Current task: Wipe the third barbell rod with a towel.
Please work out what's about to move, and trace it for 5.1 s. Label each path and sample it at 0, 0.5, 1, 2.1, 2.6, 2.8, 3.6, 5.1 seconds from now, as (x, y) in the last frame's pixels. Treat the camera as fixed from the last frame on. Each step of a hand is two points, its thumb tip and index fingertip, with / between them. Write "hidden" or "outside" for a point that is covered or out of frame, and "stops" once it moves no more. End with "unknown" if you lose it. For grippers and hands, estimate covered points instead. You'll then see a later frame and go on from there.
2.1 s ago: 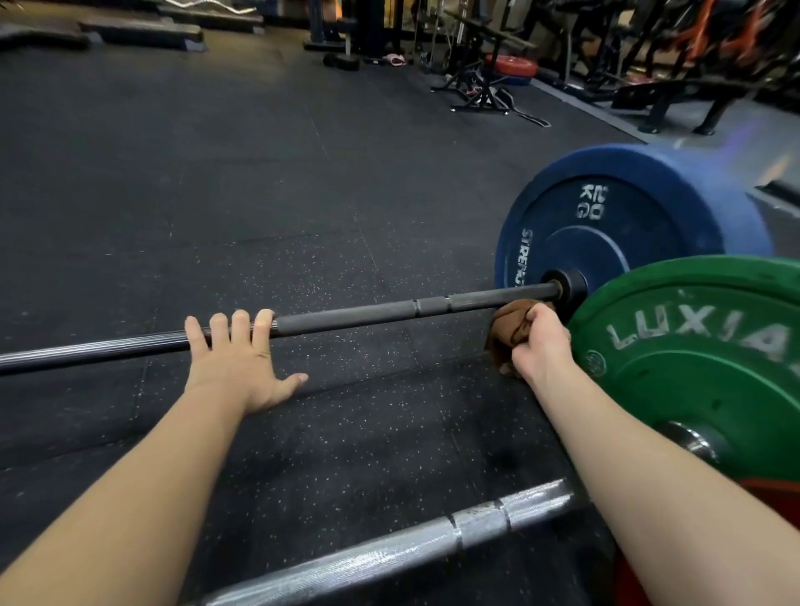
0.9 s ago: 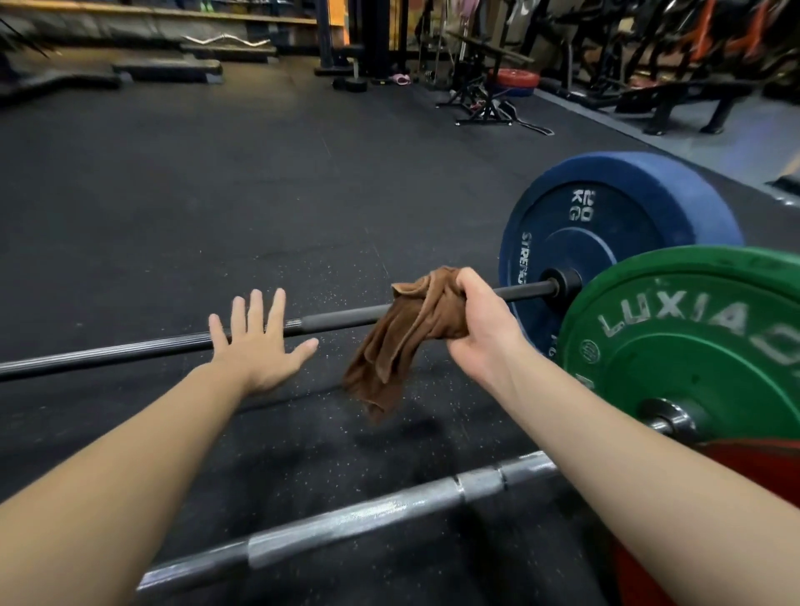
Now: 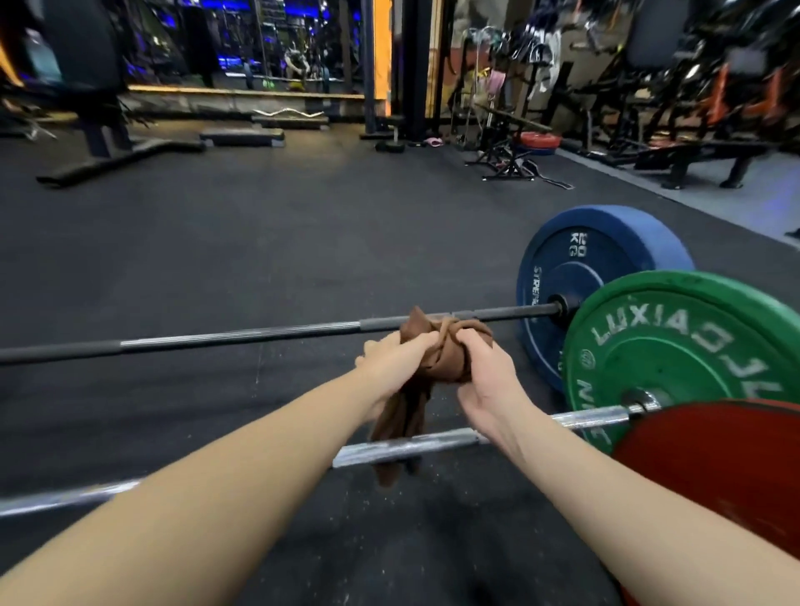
brown towel: (431, 360) (430, 343) (458, 342) (486, 356) (522, 348) (531, 329) (518, 323) (489, 324)
left hand: (446, 324)/(438, 328) (421, 323)/(423, 318) (440, 336)/(428, 336) (398, 335)/(395, 318) (379, 345)/(373, 307) (384, 352)/(374, 307) stops
right hand: (453, 335)/(444, 325) (450, 322)/(439, 340) (456, 326)/(445, 331) (490, 340)/(501, 344) (534, 331)/(556, 344) (550, 317)/(569, 321) (530, 308)/(539, 309) (505, 311)/(516, 309)

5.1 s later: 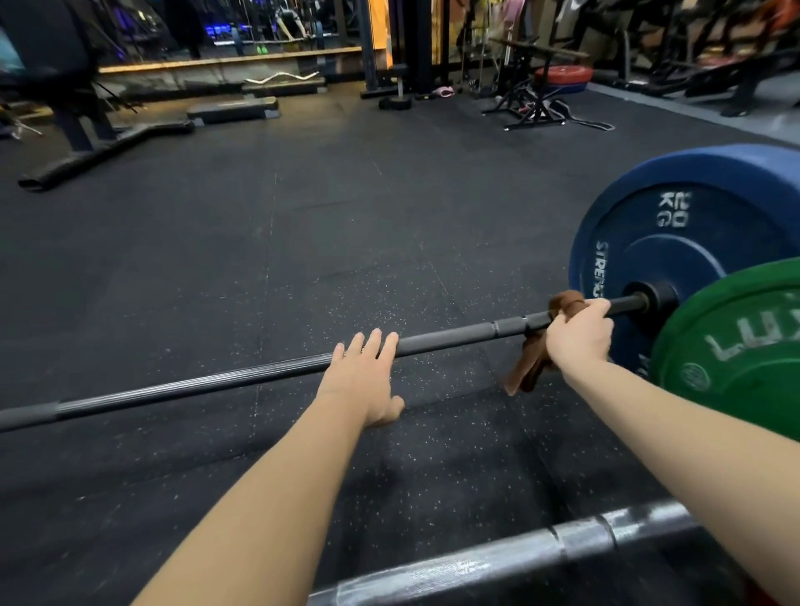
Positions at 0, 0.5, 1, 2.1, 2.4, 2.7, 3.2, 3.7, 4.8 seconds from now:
brown towel: (548, 332) (549, 331) (540, 332) (503, 340) (450, 359) (542, 330) (451, 359) (460, 344) (458, 353)
right hand: (570, 315)/(586, 310) (564, 318)/(582, 309) (551, 316)/(567, 307) (506, 326)/(523, 313) (456, 346)/(462, 327) (545, 319)/(563, 307) (456, 344)/(464, 324) (470, 340)/(479, 320) (470, 345)/(464, 322)

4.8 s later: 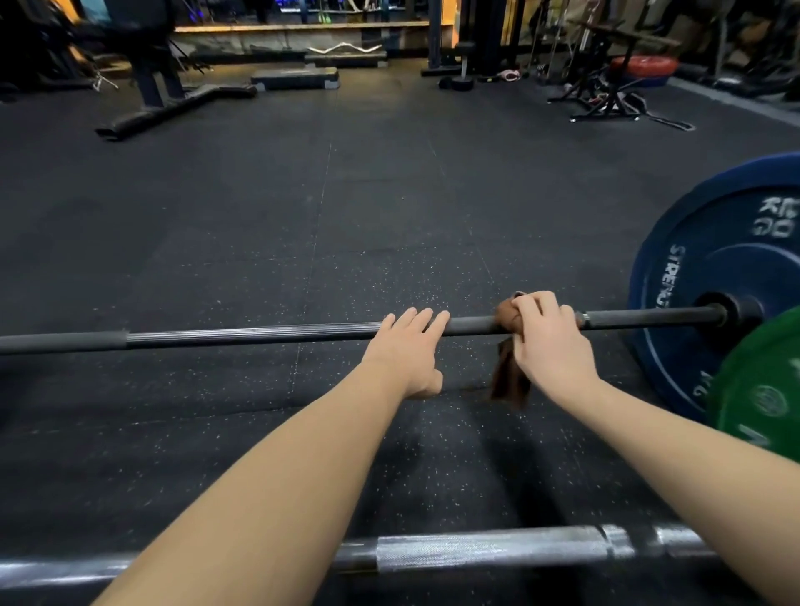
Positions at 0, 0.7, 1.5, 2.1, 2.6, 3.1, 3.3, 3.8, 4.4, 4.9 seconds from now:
brown towel: (509, 340) (467, 340) (437, 340) (478, 335) (485, 340) (399, 353) (423, 349) (444, 341) (466, 332) (453, 327)
left hand: (437, 369)/(443, 307) (378, 353)/(386, 304) (380, 361)/(385, 304) (383, 364)/(385, 307) (383, 365)/(385, 307) (382, 367)/(385, 307) (385, 366)/(386, 307) (386, 365)/(386, 305) (390, 364)/(385, 308) (304, 358)/(300, 302)
right hand: (523, 334)/(520, 309) (487, 342)/(485, 318) (458, 335)/(456, 314) (497, 331)/(499, 312) (503, 338)/(503, 313) (423, 359)/(420, 334) (445, 363)/(441, 337) (465, 350)/(464, 328) (479, 340)/(478, 312) (471, 340)/(471, 316)

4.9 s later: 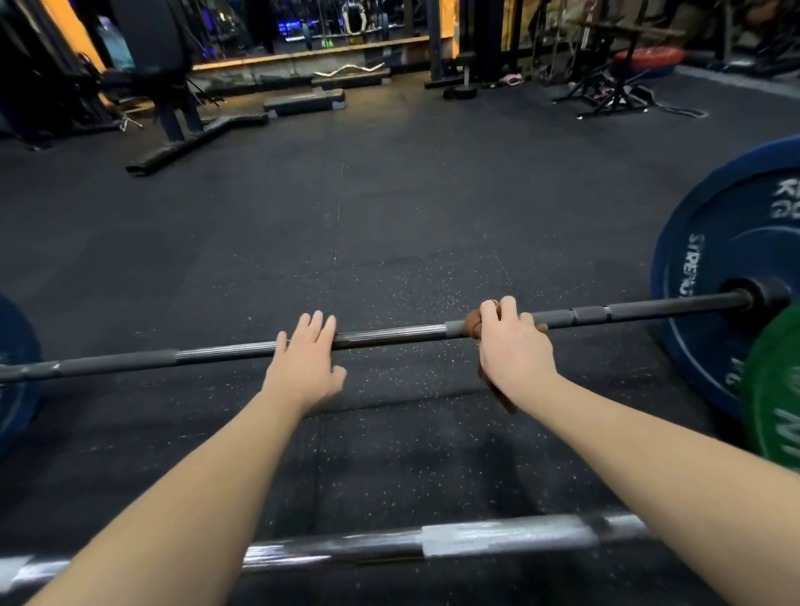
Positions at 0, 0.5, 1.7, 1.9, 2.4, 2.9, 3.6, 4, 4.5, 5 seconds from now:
brown towel: (476, 327) (362, 373) (362, 339) (321, 350) (347, 342) (279, 356) (352, 350) (231, 358) (231, 350) (223, 349)
left hand: (336, 365)/(329, 313) (336, 377)/(329, 326) (334, 379)/(325, 320) (332, 385)/(298, 303) (346, 355)/(336, 329) (259, 368)/(268, 341) (324, 353)/(333, 338) (203, 364)/(211, 350) (213, 362)/(209, 342) (209, 364)/(200, 346)
right hand: (494, 339)/(493, 316) (378, 351)/(371, 328) (371, 351)/(372, 329) (328, 353)/(329, 335) (336, 284)/(357, 274) (370, 352)/(401, 337) (390, 343)/(401, 332) (382, 343)/(402, 334) (396, 343)/(408, 337) (280, 365)/(309, 343)

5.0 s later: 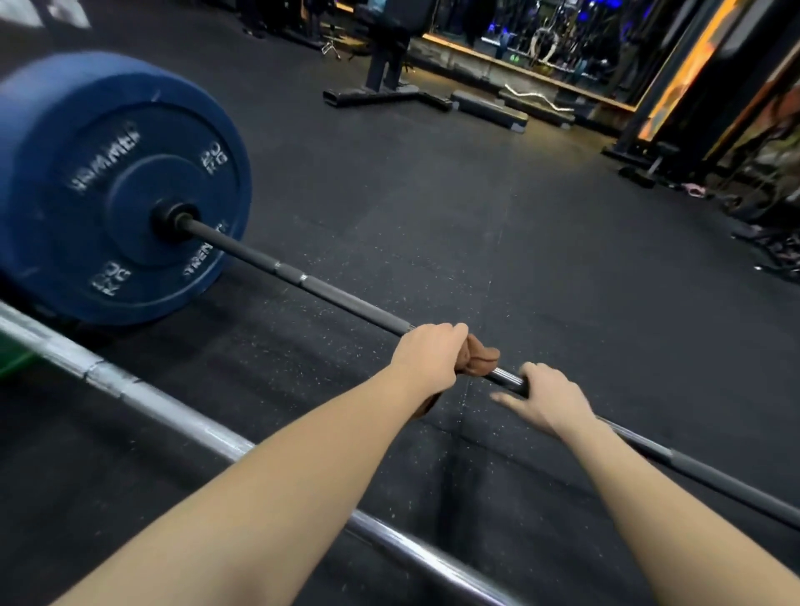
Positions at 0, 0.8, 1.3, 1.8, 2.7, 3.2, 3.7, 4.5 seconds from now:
brown towel: (470, 357) (414, 331) (453, 347) (403, 330) (427, 346) (384, 343) (343, 323) (341, 330)
left hand: (444, 360)/(453, 344) (389, 338)/(397, 326) (422, 357)/(429, 334) (379, 329)/(387, 314) (403, 347)/(412, 331) (359, 343)/(366, 333) (317, 327)/(324, 324) (302, 339)/(330, 311)
right hand: (492, 393)/(520, 386) (465, 368)/(489, 377) (469, 373)/(486, 375) (474, 372)/(488, 375) (478, 379)/(485, 383) (475, 390)/(484, 393) (479, 391)/(488, 394) (483, 391)/(490, 392)

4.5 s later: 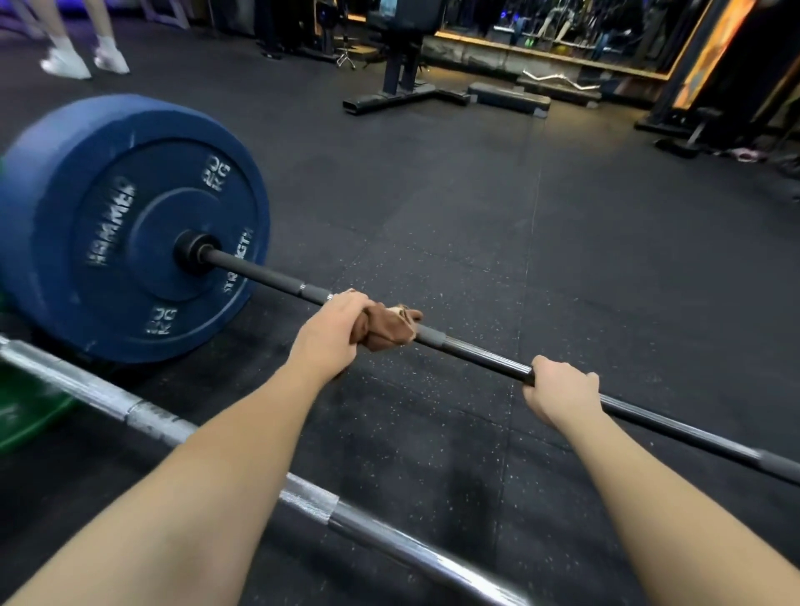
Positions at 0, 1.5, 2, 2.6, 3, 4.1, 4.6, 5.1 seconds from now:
brown towel: (385, 326) (389, 325) (379, 326) (353, 313) (353, 312) (272, 283) (258, 270) (287, 306)
left hand: (348, 338)/(373, 309) (372, 331)/(379, 318) (359, 335)/(375, 317) (338, 317)/(343, 308) (326, 320)/(335, 295) (253, 294)/(235, 276) (231, 259)/(237, 254) (245, 264)/(239, 251)
right hand: (533, 379)/(540, 379) (533, 383)/(542, 383) (443, 347)/(447, 336) (439, 345)/(447, 338) (433, 340)/(446, 340) (440, 364)/(448, 350) (432, 347)/(447, 345) (430, 337)/(444, 339)

